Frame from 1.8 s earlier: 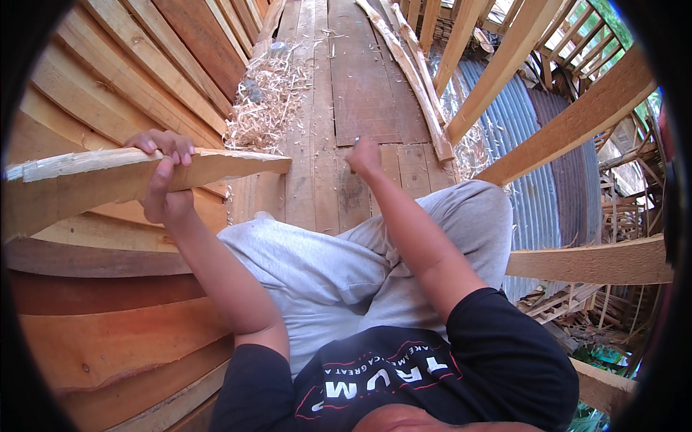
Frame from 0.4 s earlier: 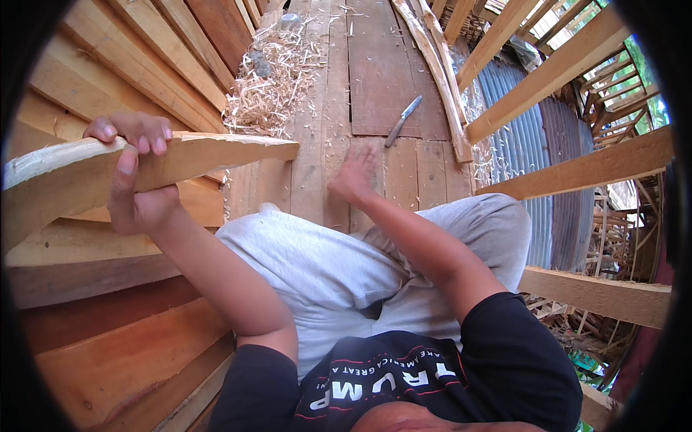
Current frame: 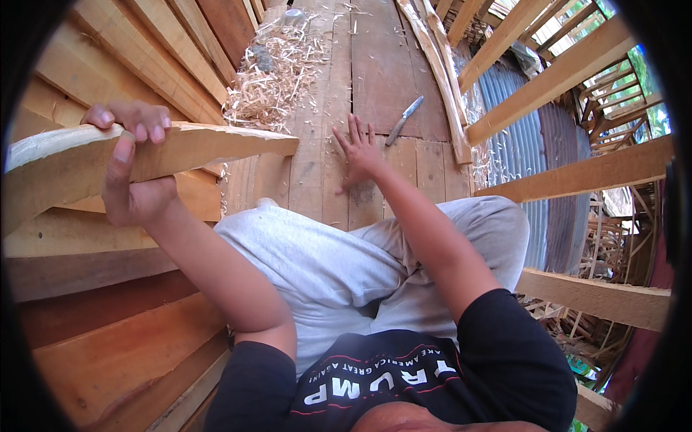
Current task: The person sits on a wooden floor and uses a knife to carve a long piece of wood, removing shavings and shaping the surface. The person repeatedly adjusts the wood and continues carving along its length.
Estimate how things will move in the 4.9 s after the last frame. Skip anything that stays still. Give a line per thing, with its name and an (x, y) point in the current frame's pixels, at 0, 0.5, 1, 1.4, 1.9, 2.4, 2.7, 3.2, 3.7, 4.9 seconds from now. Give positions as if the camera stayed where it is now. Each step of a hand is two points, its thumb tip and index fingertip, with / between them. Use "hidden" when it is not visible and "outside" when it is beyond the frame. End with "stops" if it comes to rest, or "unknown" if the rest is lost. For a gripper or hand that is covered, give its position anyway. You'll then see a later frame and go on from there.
long carved wooden plank: (146, 159) (150, 151) (160, 138) (157, 137) (156, 137) (161, 134) (161, 134) (162, 133) (149, 143) (96, 148)
left hand: (123, 152)/(109, 118) (119, 150)/(103, 113) (116, 146)/(103, 105) (115, 144)/(100, 109) (117, 143)/(102, 111) (115, 143)/(102, 111) (114, 145)/(100, 115) (114, 148)/(99, 117) (115, 147)/(100, 109) (124, 132)/(112, 99)
right hand: (340, 186)/(340, 125) (338, 150)/(341, 93) unknown

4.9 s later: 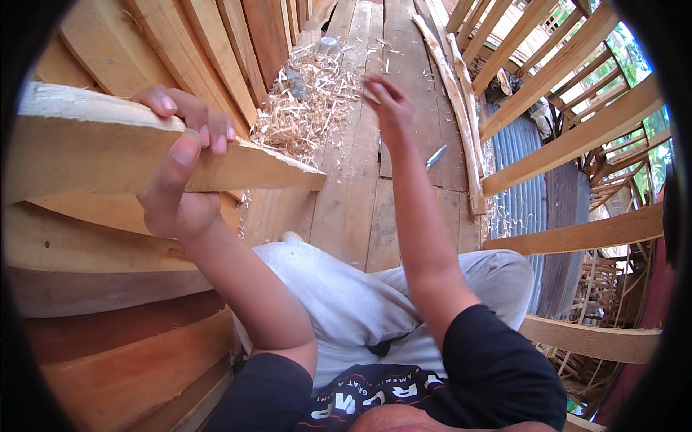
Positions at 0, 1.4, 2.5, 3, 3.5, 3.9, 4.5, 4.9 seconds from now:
long carved wooden plank: (141, 158) (208, 171) (238, 151) (261, 138) (263, 132) (248, 136) (239, 147) (208, 160)
carving knife: (432, 160) (432, 160) (432, 160) (432, 160) (432, 160) (432, 160) (432, 160) (449, 164)
left hand: (184, 148)/(167, 100) (175, 182)/(147, 135) (178, 172)/(151, 125) (202, 157)/(165, 106) (206, 152)/(169, 98) (189, 155)/(159, 101) (173, 164)/(149, 111) (180, 150)/(163, 110)
right hand: (383, 93)/(382, 85) (326, 146)/(328, 135) (399, 97)/(414, 95) (375, 88)/(382, 84) (360, 93)/(368, 87) (358, 89)/(363, 81) (384, 113)/(404, 107) (418, 150)/(424, 156)

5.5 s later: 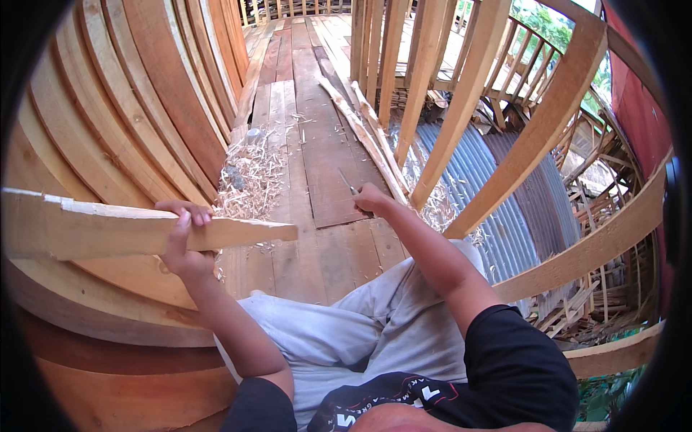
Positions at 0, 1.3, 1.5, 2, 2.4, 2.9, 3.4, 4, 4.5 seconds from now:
long carved wooden plank: (157, 234) (272, 120) (259, 127) (221, 175) (215, 179) (223, 182) (214, 197) (227, 197) (231, 198)
carving knife: (353, 189) (336, 188) (337, 208) (321, 209) (292, 195) (290, 192) (298, 197) (297, 177) (298, 184)
left hand: (185, 216)/(184, 209) (272, 95)/(278, 95) (256, 94)/(260, 96) (212, 156)/(216, 151) (224, 178)/(219, 163) (236, 188)/(232, 165) (203, 185)/(199, 170) (223, 200)/(223, 182) (222, 194)/(222, 178)
right hand: (357, 198)/(358, 207) (313, 205)/(314, 208) (313, 212)/(315, 225) (317, 221)/(321, 235) (303, 215)/(309, 228) (304, 214)/(311, 230) (312, 220)/(314, 228) (311, 194)/(318, 217) (317, 206)/(323, 224)

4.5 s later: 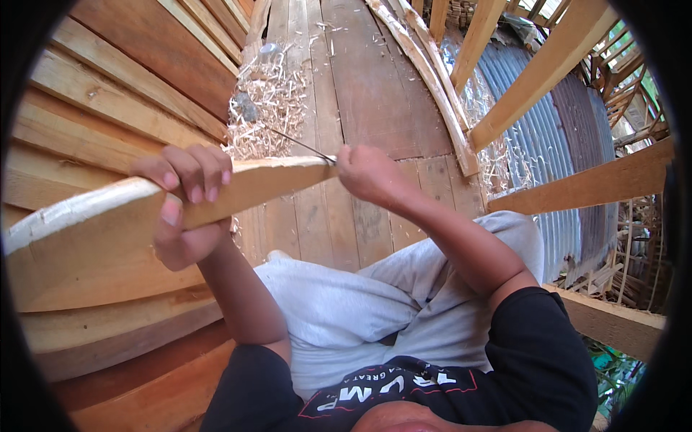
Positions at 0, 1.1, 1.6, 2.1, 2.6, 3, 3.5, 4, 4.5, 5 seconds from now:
long carved wooden plank: (189, 212) (174, 205) (225, 206) (254, 217) (246, 203) (205, 168) (207, 158) (206, 152) (202, 153) (201, 163)
carving knife: (309, 149) (351, 105) (382, 103) (373, 88) (389, 69) (351, 113) (358, 111) (375, 115) (360, 112) (377, 116)
left hand: (174, 211)/(167, 183) (200, 199)/(187, 174) (267, 194)/(254, 171) (325, 205)/(306, 180) (283, 187)/(273, 166) (241, 153)/(235, 138) (240, 147)/(225, 130) (245, 144)/(224, 120) (243, 150)/(223, 122) (254, 154)/(238, 120)
right hand: (347, 152)/(356, 173) (368, 119)/(378, 132) (386, 104)/(397, 110) (394, 97)/(398, 99) (400, 89)/(402, 92) (372, 119)/(377, 120) (373, 123)/(374, 126) (389, 122)/(389, 146) (383, 116)/(389, 134) (392, 118)/(395, 140)

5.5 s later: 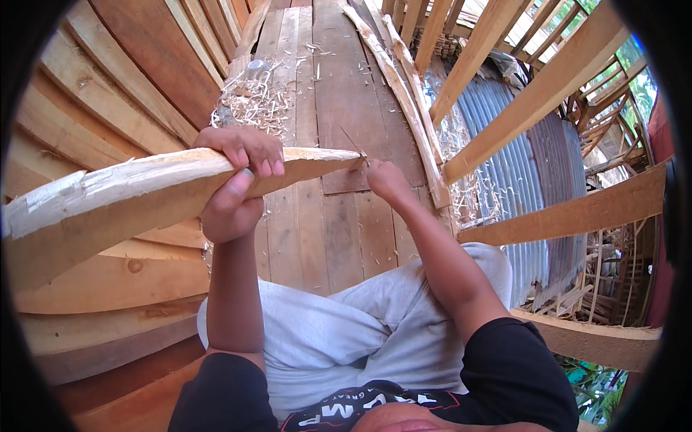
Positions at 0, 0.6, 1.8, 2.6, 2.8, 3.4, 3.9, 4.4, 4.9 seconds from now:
long carved wooden plank: (195, 186) (193, 187) (187, 174) (184, 185) (188, 176) (192, 182) (190, 182) (184, 179) (175, 121)
carving knife: (357, 149) (316, 141) (330, 148) (294, 140) (339, 146) (343, 144) (337, 142) (326, 151) (373, 131)
left hand: (243, 182)/(233, 158) (236, 180)/(223, 153) (230, 150)/(206, 132) (225, 166)/(206, 142) (235, 163)/(218, 136) (242, 182)/(219, 146) (231, 166)/(200, 130) (88, 179)/(96, 169) (256, 85)/(219, 91)
right hand: (368, 160)/(370, 174) (345, 151)/(349, 169) (351, 158)/(350, 177) (333, 149)/(337, 169) (362, 151)/(365, 168) (360, 160)/(360, 168) (357, 150)/(360, 164) (351, 166)/(347, 169) (382, 144)/(375, 162)

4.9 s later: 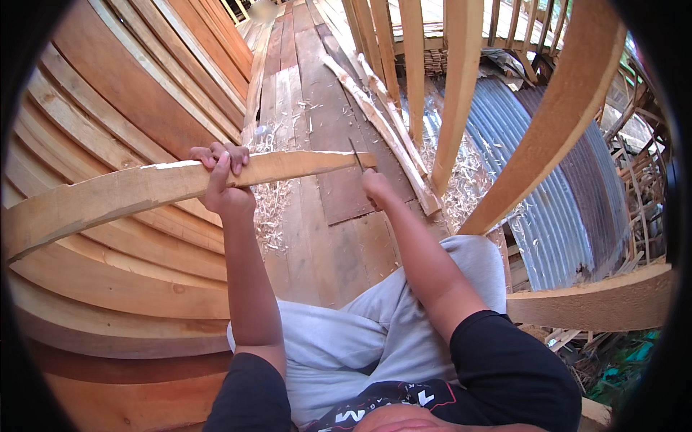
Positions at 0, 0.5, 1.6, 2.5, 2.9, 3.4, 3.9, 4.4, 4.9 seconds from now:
long carved wooden plank: (189, 180) (153, 139) (134, 189) (173, 231) (188, 224) (180, 228) (181, 229) (178, 224) (178, 223)
carving knife: (359, 162) (319, 198) (313, 212) (312, 217) (321, 188) (289, 208) (294, 204) (304, 201) (303, 195)
left hand: (224, 156)/(208, 163) (177, 129)/(154, 110) (153, 170)/(159, 169) (160, 223)/(158, 218) (179, 214)/(173, 209) (185, 229)/(173, 216) (188, 233)/(174, 217) (176, 208)/(175, 210) (186, 227)/(185, 214)
right hand: (370, 171)/(367, 188) (337, 202)/(344, 215) (337, 221)/(344, 220) (332, 223)/(341, 224) (337, 195)/(346, 205) (302, 198)/(316, 214) (308, 200)/(318, 214) (319, 201)/(330, 213) (321, 196)/(330, 211)

